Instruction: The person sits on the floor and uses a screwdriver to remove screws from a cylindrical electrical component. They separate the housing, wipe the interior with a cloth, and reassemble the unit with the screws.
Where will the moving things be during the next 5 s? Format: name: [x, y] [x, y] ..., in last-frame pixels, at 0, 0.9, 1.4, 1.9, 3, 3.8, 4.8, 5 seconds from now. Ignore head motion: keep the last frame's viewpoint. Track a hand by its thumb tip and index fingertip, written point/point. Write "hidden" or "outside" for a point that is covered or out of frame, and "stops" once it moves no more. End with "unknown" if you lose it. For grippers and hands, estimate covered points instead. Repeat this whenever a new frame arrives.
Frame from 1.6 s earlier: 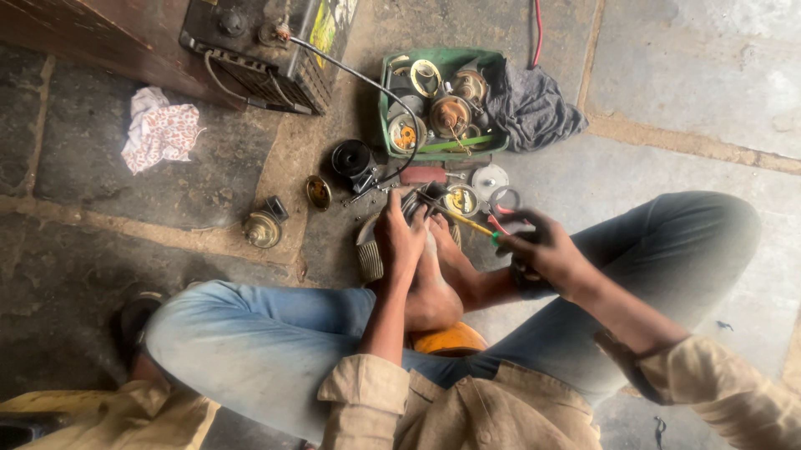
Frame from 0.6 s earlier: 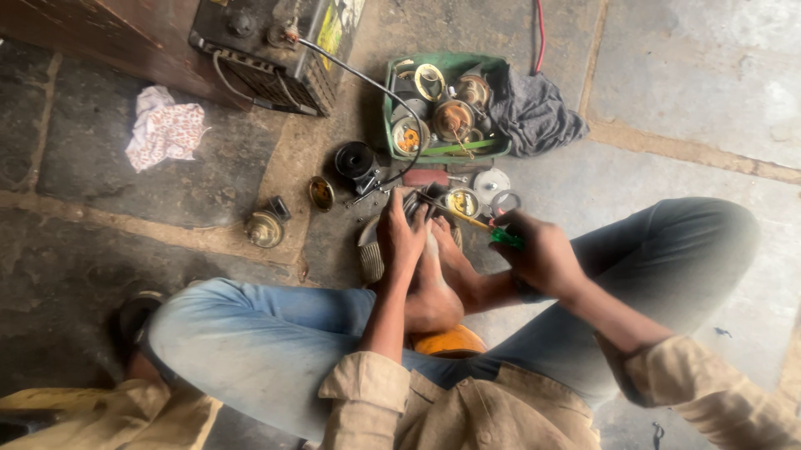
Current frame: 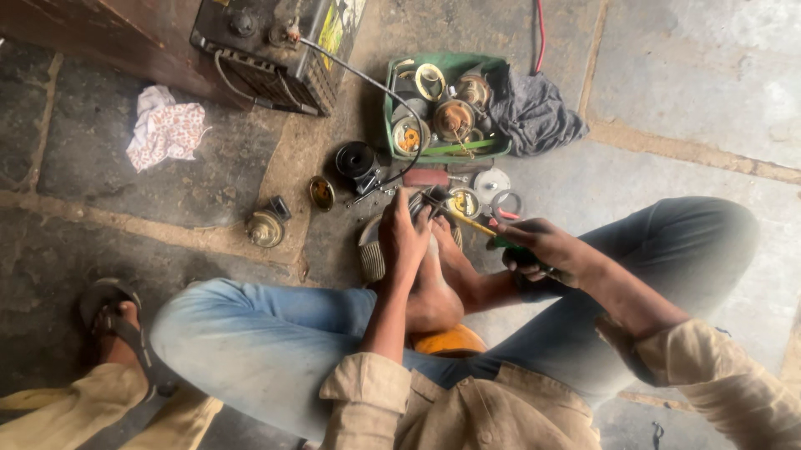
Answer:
right hand: [493, 226]/[482, 246] [504, 247]/[503, 227] [508, 239]/[513, 219] [507, 228]/[498, 234] [509, 227]/[498, 230] [504, 225]/[513, 225] [510, 230]/[499, 252] [498, 231]/[494, 247]

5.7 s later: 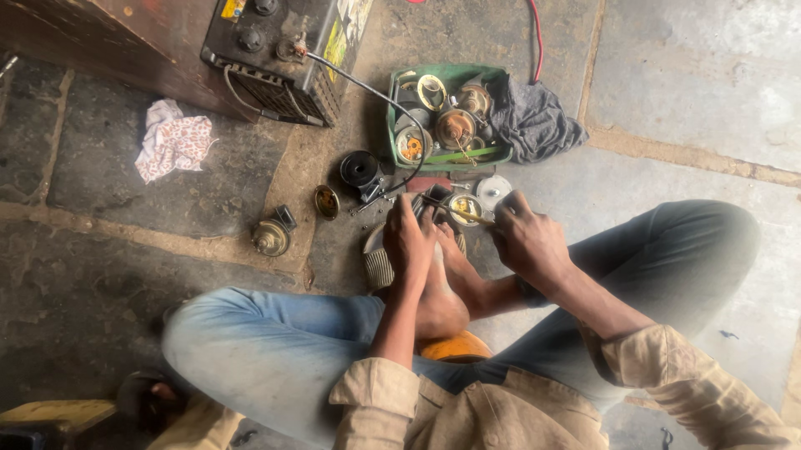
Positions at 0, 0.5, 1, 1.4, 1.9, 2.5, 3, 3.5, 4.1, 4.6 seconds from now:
green-handled screwdriver: [486, 222] [491, 225] [490, 227] [495, 228] [497, 233] [504, 237] [494, 235] [500, 230] stops
round black electric horn: [423, 209] [426, 209] [427, 211] [429, 210] [435, 213] [440, 214] [439, 215] [412, 208] [404, 214] [404, 214]
thin green blade strip: [459, 154] [459, 154] [459, 154] [459, 154] [459, 154] [459, 154] [459, 154] [459, 154] [467, 157] [457, 173]
left hand: [431, 209]/[411, 202] [435, 208]/[413, 197] [441, 209]/[420, 198] [443, 210]/[423, 201] [449, 212]/[429, 206] [453, 215]/[434, 209] [445, 216]/[434, 208] [394, 210]/[386, 192] [398, 212]/[420, 207] [373, 205]/[408, 189]
right hand: [493, 233]/[503, 224] [490, 229]/[499, 222] [484, 226]/[491, 221] [483, 223]/[489, 219] [487, 222]/[483, 224] [486, 228]/[494, 220] [483, 235]/[486, 221] [477, 167]/[482, 171] [476, 167]/[477, 152] [482, 184]/[477, 184]

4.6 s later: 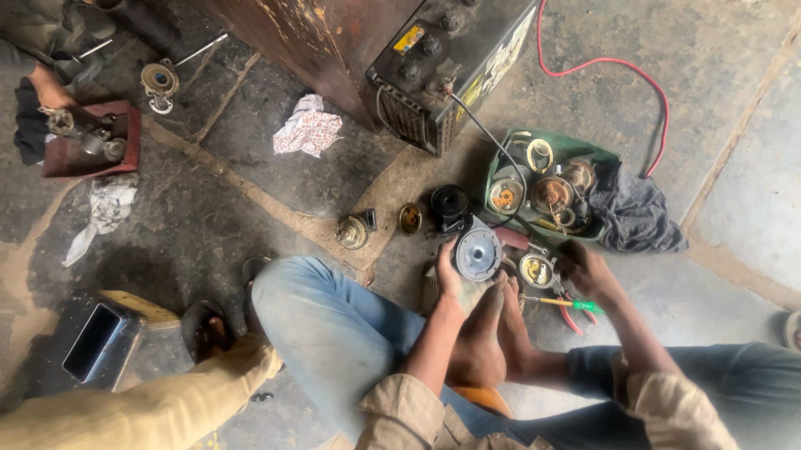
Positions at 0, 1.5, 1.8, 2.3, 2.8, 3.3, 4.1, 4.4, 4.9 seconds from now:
round black electric horn: [477, 254] [475, 255] [468, 252] [454, 252] [457, 255] [455, 256] [468, 264] [472, 264] [471, 256]
dark grey cloth: [633, 212] [633, 212] [633, 212] [633, 212] [633, 212] [633, 212] [634, 207] [635, 206] [638, 303]
thin green blade strip: [541, 234] [500, 272] [522, 255] [563, 219] [565, 246] [580, 199] [572, 293] [569, 327] [569, 327]
left hand: [452, 236]/[488, 233] [448, 233]/[482, 234] [438, 232]/[472, 232] [428, 235]/[461, 232] [431, 239]/[464, 238] [430, 239]/[458, 237] [443, 244]/[477, 239] [445, 246]/[480, 241] [438, 241]/[472, 236]
right hand: [559, 254]/[554, 252] [510, 279]/[514, 281] [537, 266]/[541, 271] [558, 224]/[564, 231] [563, 249]/[570, 262] [576, 227]/[577, 218] [603, 222]/[625, 223] [605, 202]/[612, 200] [623, 271]/[619, 254]

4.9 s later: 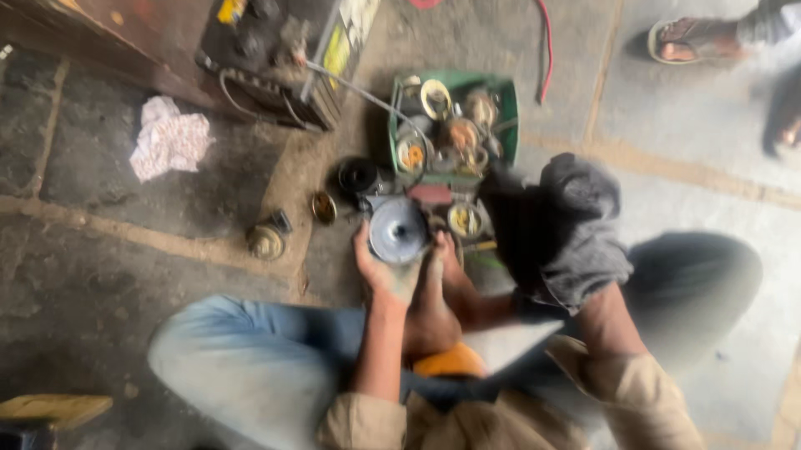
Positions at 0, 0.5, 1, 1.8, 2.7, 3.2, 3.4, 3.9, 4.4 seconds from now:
round black electric horn: [398, 230] [390, 237] [380, 255] [394, 254] [384, 250] [388, 252] [397, 259] [387, 250] [406, 255]
dark grey cloth: [563, 234] [518, 238] [509, 296] [438, 285] [449, 279] [421, 267] [421, 271] [459, 285] [454, 262]
left hand: [359, 226]/[393, 208] [354, 234]/[384, 214] [340, 260]/[380, 219] [369, 264]/[387, 220] [363, 249]/[381, 223] [373, 242]/[410, 228] [374, 235]/[404, 222] [347, 232]/[396, 212] [400, 264]/[413, 230]
right hand: [543, 203]/[535, 186] [497, 249]/[492, 228] [477, 274]/[470, 248] [435, 295]/[426, 284] [432, 291]/[430, 271] [420, 324]/[419, 297] [430, 311]/[425, 287] [459, 269]/[441, 254] [445, 268]/[446, 243]

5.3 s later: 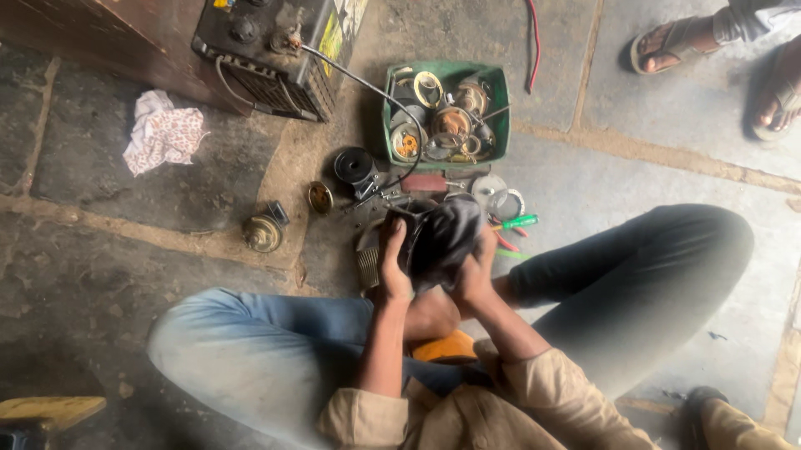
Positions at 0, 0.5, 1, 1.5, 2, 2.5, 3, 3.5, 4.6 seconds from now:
round black electric horn: [416, 241] [404, 238] [407, 224] [402, 226] [385, 219] [385, 216] [402, 219] [417, 227] [368, 220]
dark grey cloth: [446, 239] [426, 235] [426, 221] [422, 222] [486, 209] [490, 217] [504, 226] [493, 228] [453, 220]
left hand: [399, 228]/[408, 213] [398, 221]/[408, 208] [391, 204]/[391, 190] [377, 208]/[385, 191] [352, 215]/[385, 177] [372, 222]/[375, 185] [393, 225]/[391, 182] [424, 240]/[410, 185] [389, 226]/[351, 194]
right hand: [450, 236]/[444, 212] [427, 244]/[425, 221] [429, 210]/[428, 191] [427, 200]/[418, 189] [475, 220]/[471, 209] [513, 202]/[495, 198] [483, 246]/[474, 227] [436, 241]/[429, 217] [410, 230]/[403, 198]

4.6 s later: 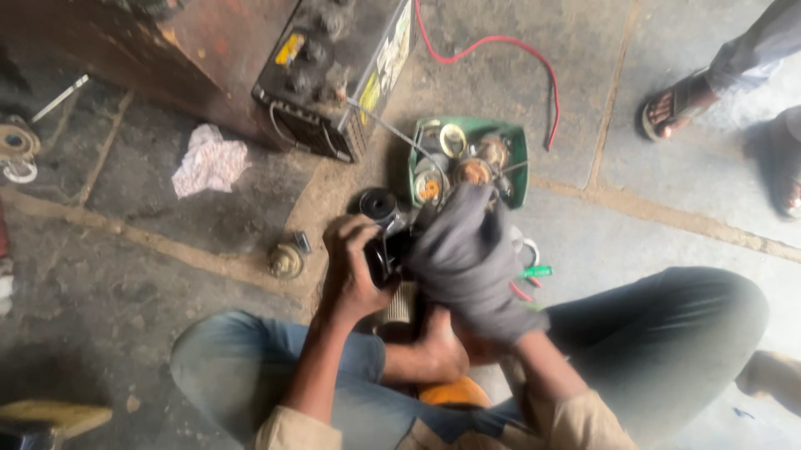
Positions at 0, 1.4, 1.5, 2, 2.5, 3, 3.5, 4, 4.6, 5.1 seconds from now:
round black electric horn: [388, 255] [407, 282] [398, 275] [408, 271] [396, 268] [372, 262] [394, 275] [404, 277] [408, 261] [404, 263]
dark grey cloth: [469, 262] [441, 326] [430, 317] [438, 290] [421, 308] [440, 306] [459, 288] [460, 281] [468, 254] [433, 254]
left hand: [407, 263]/[375, 230] [407, 307]/[403, 240] [392, 288]/[392, 241] [389, 246]/[397, 237] [391, 247]/[402, 229] [360, 246]/[360, 217] [389, 254]/[397, 230] [403, 262]/[402, 235] [425, 262]/[422, 235] [425, 268]/[412, 235]
right hand: [427, 269]/[423, 237] [433, 298]/[425, 265] [421, 320]/[416, 277] [418, 303]/[415, 270] [409, 321]/[402, 276] [427, 320]/[417, 278] [429, 308]/[428, 264] [445, 307]/[444, 282] [449, 261]/[445, 239] [423, 273]/[416, 253]

